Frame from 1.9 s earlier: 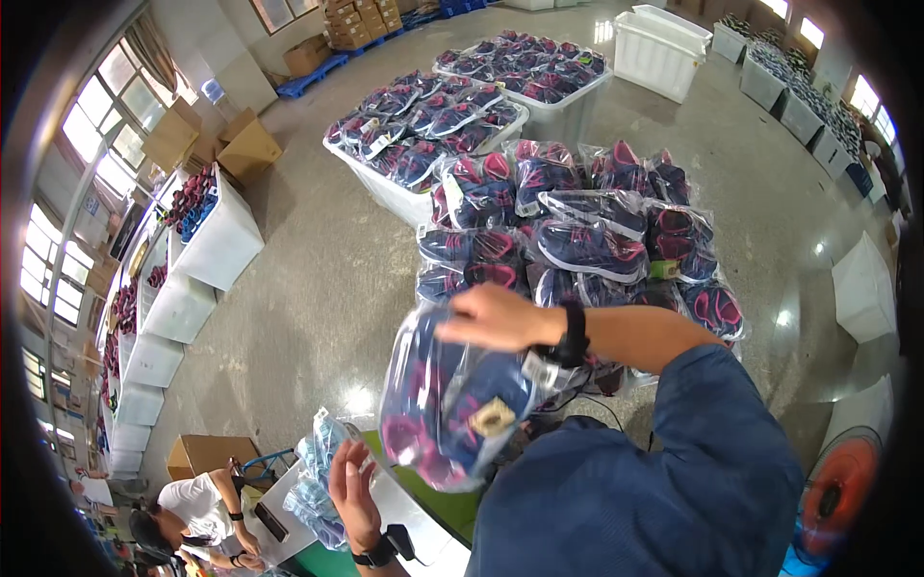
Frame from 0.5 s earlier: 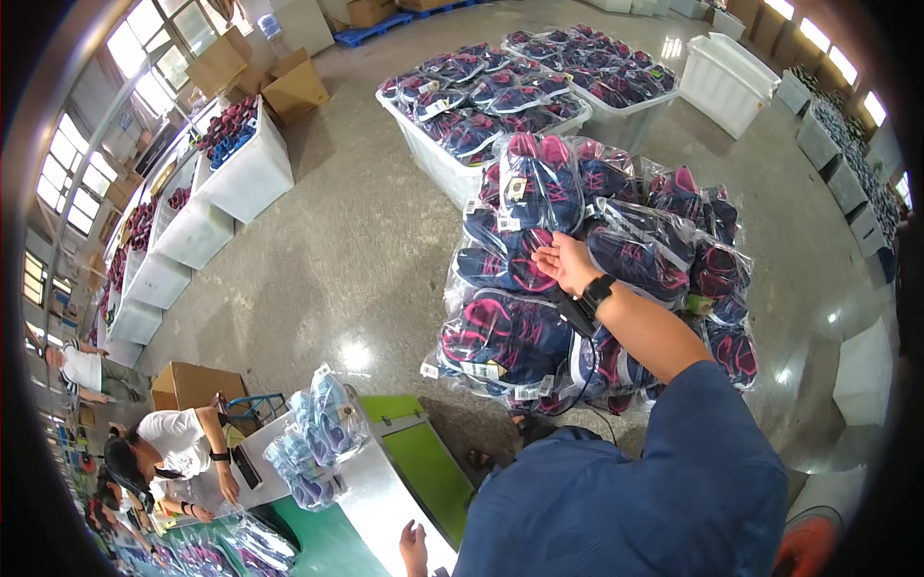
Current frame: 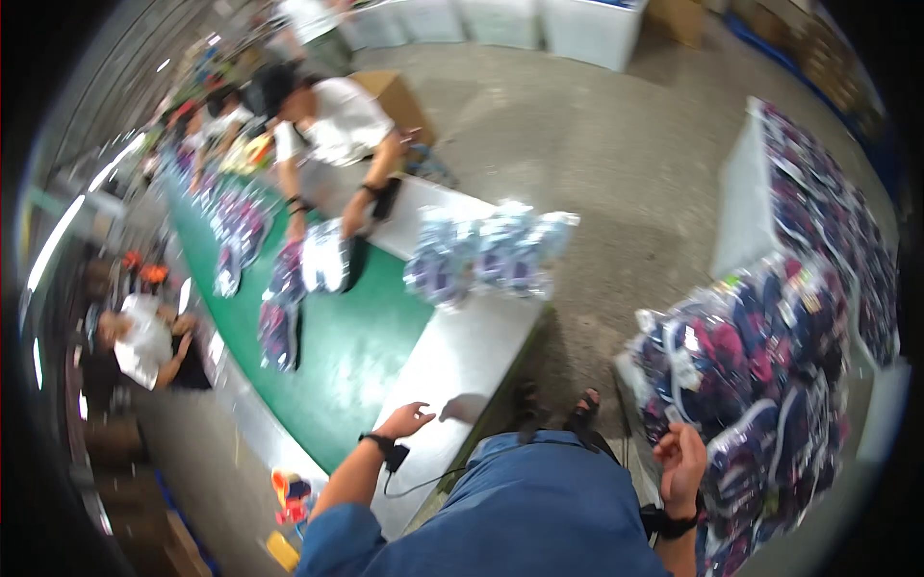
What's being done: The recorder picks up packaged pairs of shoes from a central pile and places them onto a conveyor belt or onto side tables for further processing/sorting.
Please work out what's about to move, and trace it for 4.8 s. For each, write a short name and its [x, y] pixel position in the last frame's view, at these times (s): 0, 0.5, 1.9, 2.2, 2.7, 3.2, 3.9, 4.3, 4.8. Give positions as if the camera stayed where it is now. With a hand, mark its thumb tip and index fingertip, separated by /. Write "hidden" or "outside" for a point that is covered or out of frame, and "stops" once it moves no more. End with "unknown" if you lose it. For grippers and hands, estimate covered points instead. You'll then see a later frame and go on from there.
bagged navy and pink shoe pair: [280, 332] [280, 332] [344, 353] [458, 383] [672, 386] [748, 367] [751, 358] stops
bagged navy and pink shoe pair: [332, 255] [332, 255] [332, 255] [332, 255] [332, 255] [332, 255] [332, 255] [332, 255] [351, 288]
left hand: [433, 416]/[425, 406] [345, 361]/[335, 358] [319, 367]/[336, 360] [404, 365]/[422, 330] [545, 318]/[548, 289] [489, 371]/[489, 350] [328, 459]/[320, 448] [324, 350]/[314, 340] [349, 289]/[328, 281]
right hand: [691, 429]/[676, 427] [619, 414]/[609, 414] [529, 375]/[535, 366] [544, 365]/[556, 345] [708, 422]/[701, 411] [723, 413]/[704, 406] [658, 404]/[646, 407] [606, 384]/[603, 386] [576, 409]/[576, 411]

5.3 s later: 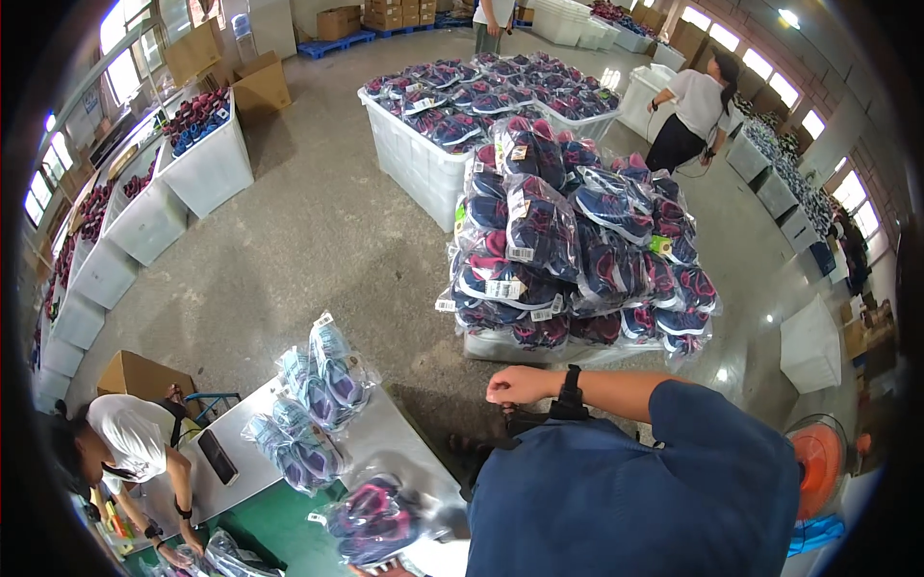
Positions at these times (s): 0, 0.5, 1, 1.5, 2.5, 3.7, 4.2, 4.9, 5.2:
bagged navy and pink shoe pair: [375, 521] [400, 500] [477, 341] [631, 261] [591, 163] stops
bagged navy and pink shoe pair: [238, 557] [238, 557] [238, 557] [238, 557] [238, 557] [238, 557] [280, 547] [341, 557] [386, 551]
left hand: [357, 540]/[333, 557] [377, 514]/[358, 510] [416, 381]/[418, 369] [575, 315]/[562, 244] [437, 438]/[428, 436] [353, 570]/[339, 575] [278, 558]/[275, 568] [359, 570]/[346, 570] [403, 570]/[384, 576]
right hand: [490, 398]/[494, 399] [488, 377]/[489, 375] [560, 261]/[545, 260] [611, 232]/[581, 225] [611, 174]/[602, 186] [521, 324]/[517, 336] [509, 373]/[510, 378] [495, 394]/[495, 394] [490, 395]/[488, 394]

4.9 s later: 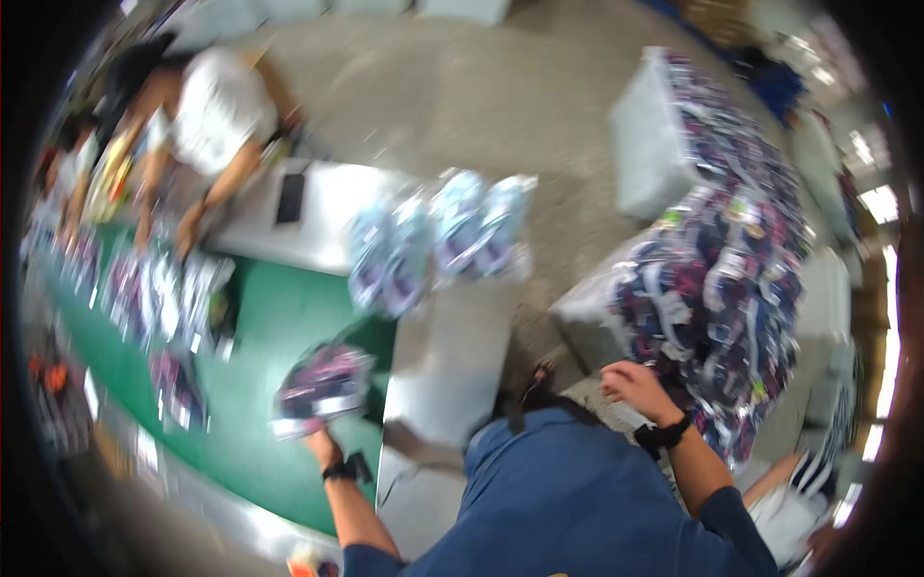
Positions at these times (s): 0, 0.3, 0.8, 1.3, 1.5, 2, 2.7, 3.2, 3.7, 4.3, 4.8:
bagged navy and pink shoe pair: [323, 387] [378, 422] [437, 407] [699, 413] [720, 401] [760, 351] [750, 344] stops
bagged navy shoe pair with green tag: [209, 303] [209, 303] [209, 303] [209, 303] [209, 303] [209, 303] [209, 303] [209, 303] [238, 317] [287, 318] [311, 344]
left hand: [320, 407]/[306, 396] [364, 442]/[335, 430] [388, 435]/[370, 406] [593, 433]/[635, 376] [655, 409]/[697, 361] [622, 377]/[622, 344] [489, 429]/[483, 397] [390, 512]/[375, 501] [273, 345]/[244, 334] [323, 322]/[309, 322] [280, 363]/[299, 336]
right hand: [609, 377]/[603, 376] [603, 374]/[596, 370] [634, 364]/[625, 357] [693, 405]/[697, 356] [713, 398]/[711, 372] [759, 393]/[751, 388] [734, 392]/[716, 405] [677, 374]/[672, 382] [644, 356]/[641, 361] [627, 378]/[628, 377] [624, 388]/[623, 382]

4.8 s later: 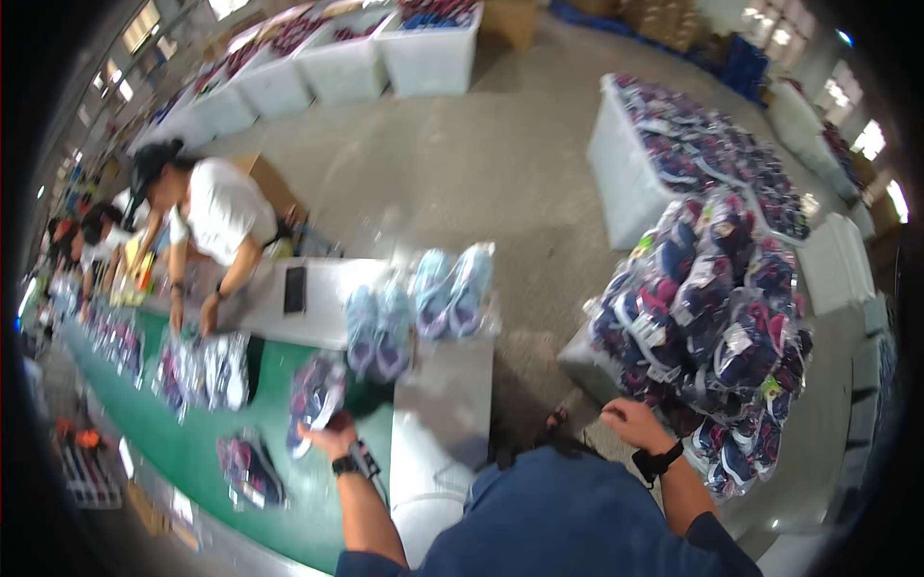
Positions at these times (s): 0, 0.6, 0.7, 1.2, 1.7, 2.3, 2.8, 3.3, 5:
bagged navy shoe pair with green tag: [316, 401] [522, 349] [582, 381] [752, 425] [804, 335] [791, 337] stops
bagged navy shoe pair with green tag: [224, 371] [224, 371] [224, 371] [224, 371] [224, 371] [224, 371] [224, 371] [224, 371] [373, 405]
left hand: [294, 419]/[309, 397] [437, 360]/[471, 347] [513, 379]/[533, 364] [755, 404]/[739, 387] [690, 368]/[677, 360] [632, 403]/[621, 394] [531, 439]/[520, 433] [383, 498]/[365, 496] [340, 439]/[327, 411]
right hand: [605, 417]/[607, 411] [698, 388]/[704, 367] [729, 399]/[741, 364] [798, 428]/[800, 412] [830, 380]/[825, 377] [806, 377]/[795, 385] [813, 396]/[805, 396] [763, 384]/[745, 377] [650, 408]/[647, 392]

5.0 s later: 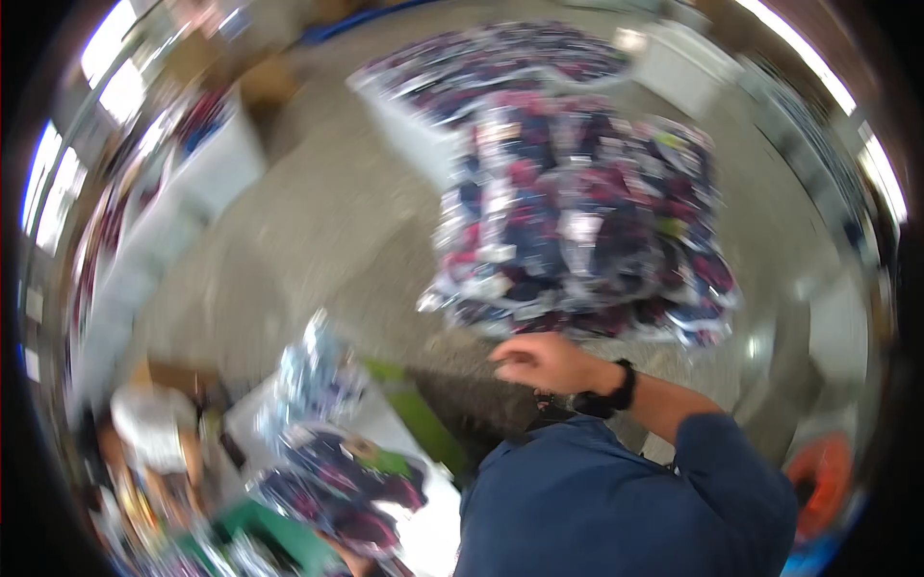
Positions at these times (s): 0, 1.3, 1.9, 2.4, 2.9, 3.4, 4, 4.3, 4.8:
bagged navy shoe pair with green tag: [676, 156] [676, 156] [676, 156] [688, 165] [747, 161] [751, 168] [666, 148] [673, 144] [673, 144]
bagged navy shoe pair with green tag: [344, 486] [703, 257] [715, 251] stops
left hand: [343, 526]/[322, 510] [592, 384]/[580, 373] [526, 422]/[516, 413] [504, 439]/[488, 431] [510, 418]/[498, 406] [507, 422]/[498, 411] [502, 452]/[490, 444] [484, 465]/[474, 459] [428, 514]/[416, 519]
right hand: [517, 373]/[509, 357] [731, 299]/[707, 311] [745, 179]/[742, 188] [712, 181]/[712, 184] [775, 192]/[786, 180] [776, 200]/[785, 184] [690, 161]/[689, 158] [718, 158]/[712, 162] [712, 283]/[692, 280]

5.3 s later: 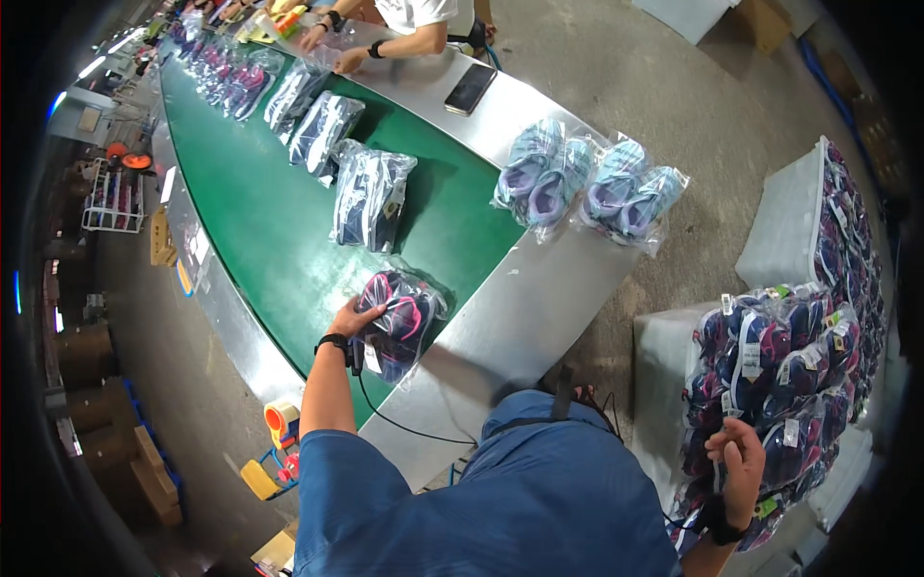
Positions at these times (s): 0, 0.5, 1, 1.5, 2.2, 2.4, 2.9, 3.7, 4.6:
bagged navy and pink shoe pair: [399, 320] [411, 308] [616, 282] [793, 531] [789, 488] [786, 491] [784, 495] hidden hidden
bagged navy and pink shoe pair: [371, 198] [371, 198] [371, 198] [371, 198] [371, 198] [371, 198] [371, 198] [371, 198] [431, 244]
left hand: [387, 307]/[363, 292] [392, 301]/[378, 276] [575, 258]/[587, 236] [790, 512]/[797, 485] [743, 458]/[735, 447] [732, 464]/[726, 436] [724, 450]/[712, 426] [521, 378]/[492, 360] [419, 247]/[398, 249]
right hand: [730, 442]/[728, 422] [690, 404]/[688, 381] [695, 435]/[743, 364] [766, 560]/[784, 553] [774, 523]/[775, 515] [777, 517]/[776, 508] [773, 525]/[771, 516] [689, 533]/[682, 528] [650, 476]/[648, 473]

